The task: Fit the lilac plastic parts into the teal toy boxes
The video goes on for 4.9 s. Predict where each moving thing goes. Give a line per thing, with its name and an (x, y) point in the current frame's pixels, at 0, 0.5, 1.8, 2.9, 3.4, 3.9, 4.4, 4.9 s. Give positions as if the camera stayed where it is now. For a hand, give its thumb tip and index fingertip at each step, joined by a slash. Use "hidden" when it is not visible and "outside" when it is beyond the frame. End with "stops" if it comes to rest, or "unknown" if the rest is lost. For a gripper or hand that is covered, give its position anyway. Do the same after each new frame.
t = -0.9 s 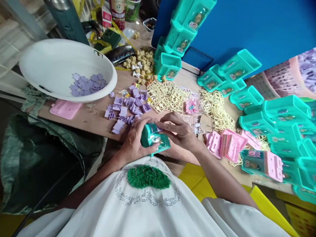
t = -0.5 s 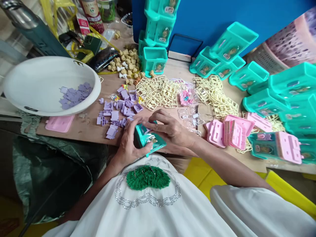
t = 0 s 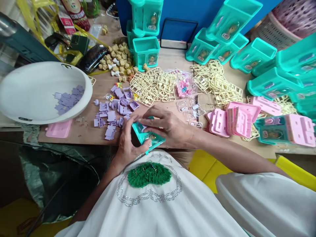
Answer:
teal toy box: (148, 135) (146, 135) (161, 128) (161, 133) (161, 133) (160, 134) (160, 135) (158, 134)
small lilac plastic part: (147, 130) (146, 130) (154, 131) (155, 138) stops
left hand: (148, 139)/(137, 114) (150, 138)/(137, 115) (150, 135)/(143, 115) (156, 142)/(147, 124) (155, 144)/(147, 125) (152, 141)/(146, 126) (152, 141)/(148, 126) (151, 137)/(147, 124)
right hand: (146, 132)/(135, 125) (149, 137)/(136, 124) (156, 138)/(154, 120) (157, 140)/(173, 111) (156, 144)/(172, 112) (155, 143)/(168, 113) (156, 144)/(166, 113) (155, 146)/(157, 125)

